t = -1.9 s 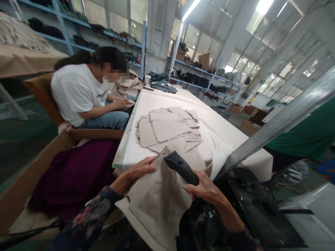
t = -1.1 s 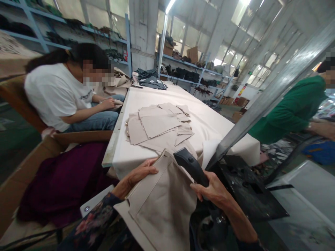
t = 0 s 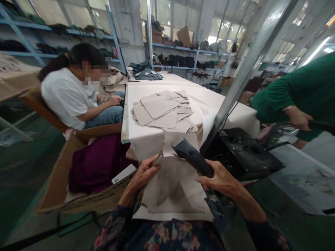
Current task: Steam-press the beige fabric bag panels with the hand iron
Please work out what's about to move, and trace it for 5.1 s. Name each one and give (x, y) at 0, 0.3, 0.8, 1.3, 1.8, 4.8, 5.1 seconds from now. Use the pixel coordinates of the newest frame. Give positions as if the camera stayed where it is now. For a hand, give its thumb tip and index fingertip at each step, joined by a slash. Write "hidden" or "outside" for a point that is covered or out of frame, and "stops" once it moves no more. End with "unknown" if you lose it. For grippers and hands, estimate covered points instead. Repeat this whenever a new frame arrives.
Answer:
black handheld iron with hose: (194, 158) (189, 168) (174, 171) (184, 151) (169, 133) (193, 123) (187, 112)
beige fabric bag panel: (173, 183) (172, 184) (168, 191) (170, 178) (164, 170) (113, 125) (113, 125)
beige fabric bag panel: (159, 105) (159, 105) (159, 105) (159, 105) (159, 105) (160, 112) (162, 113)
left hand: (160, 166)/(165, 155) (160, 167)/(164, 154) (160, 167)/(163, 160) (155, 159)/(159, 152) (154, 150)/(158, 145) (170, 101)/(169, 102) (168, 105)/(171, 104)
right hand: (196, 178)/(198, 175) (194, 194)/(197, 187) (180, 197)/(182, 185) (187, 168)/(189, 165) (171, 144)/(173, 143) (193, 130)/(195, 133) (186, 119)/(188, 121)

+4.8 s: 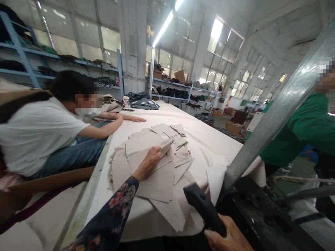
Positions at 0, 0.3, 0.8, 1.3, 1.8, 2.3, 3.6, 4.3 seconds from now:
black handheld iron with hose: (204, 208) (193, 186) (179, 154) (177, 160) (176, 163) (198, 167) (204, 167) (199, 168)
left hand: (166, 152)/(165, 152) (163, 160)/(168, 156) (162, 160)/(168, 152) (162, 162)/(169, 153) (161, 162)/(169, 155) (170, 174)/(177, 171) (172, 177)/(178, 173) (172, 176)/(175, 178)
right hand: (206, 232)/(209, 236) (193, 204)/(196, 207) (174, 160)/(178, 165) (174, 168)/(177, 172) (174, 171)/(176, 174) (193, 173)/(198, 180) (201, 176)/(206, 184) (194, 175)/(198, 182)

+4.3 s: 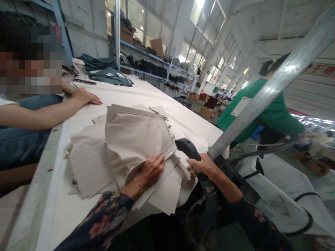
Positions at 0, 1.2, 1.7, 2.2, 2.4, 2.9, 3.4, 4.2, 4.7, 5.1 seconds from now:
black handheld iron with hose: (191, 153) (128, 193) (138, 208) (153, 230) (169, 240) (151, 246) (124, 250) outside outside outside
beige fabric bag panel: (140, 146) (156, 151) (141, 152) (152, 158) (133, 219) outside outside (134, 193) (139, 139) (144, 152)
left hand: (160, 163)/(163, 165) (143, 199)/(135, 191) unknown
right hand: (186, 161)/(190, 167) (141, 190)/(141, 205) (160, 125)/(163, 124) (171, 142)/(169, 141) (172, 172)/(168, 169) (159, 210)/(158, 205) (143, 209)/(146, 209) (167, 166)/(173, 172) (151, 169)/(140, 168) (161, 183)/(156, 174)

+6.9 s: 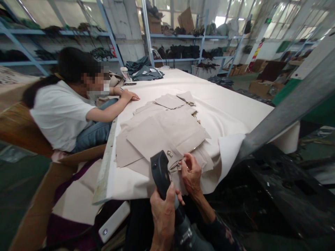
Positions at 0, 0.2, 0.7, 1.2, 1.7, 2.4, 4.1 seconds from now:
black handheld iron with hose: (161, 176) (170, 174) (150, 183) (134, 205) (134, 212) (129, 228) (142, 214)
beige fabric bag panel: (166, 135) (166, 135) (166, 135) (166, 135) (164, 139) (183, 177) (192, 204)
left hand: (173, 181)/(176, 190) (181, 179)/(182, 188) (163, 186)/(167, 196) (152, 213)/(157, 223) (152, 221)/(156, 225) (150, 241)/(149, 231) (157, 231)/(161, 225)
right hand: (183, 161)/(183, 156) (184, 161)/(181, 156) (177, 159)/(179, 162) (167, 170)/(161, 169) (163, 154)/(154, 156) (165, 131)/(165, 136) (156, 170)/(161, 178)

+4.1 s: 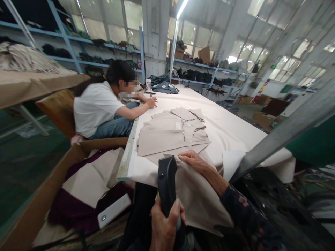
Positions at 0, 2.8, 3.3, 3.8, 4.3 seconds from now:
black handheld iron with hose: (167, 185) hidden hidden (160, 161) (164, 156)
beige fabric bag panel: (198, 195) (95, 178) stops
beige fabric bag panel: (161, 138) (154, 134) (148, 129) (147, 132) (146, 135)
right hand: (179, 158)/(180, 166) (173, 141)/(167, 140) (165, 131)/(167, 133) unknown

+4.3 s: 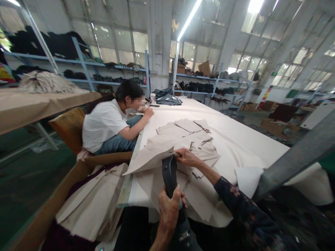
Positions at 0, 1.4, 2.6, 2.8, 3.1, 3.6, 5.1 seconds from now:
black handheld iron with hose: (170, 178) (162, 176) (170, 188) (176, 184) (166, 177) (164, 185) (150, 193)
beige fabric bag panel: (151, 155) (148, 160) (160, 154) (160, 154) (161, 154) (162, 153) (170, 148)
left hand: (181, 185)/(182, 193) (174, 181)/(174, 188) (180, 196)/(181, 207) (186, 191)/(187, 201) (177, 183)/(179, 192) (175, 191)/(177, 202) (161, 199)/(163, 211)

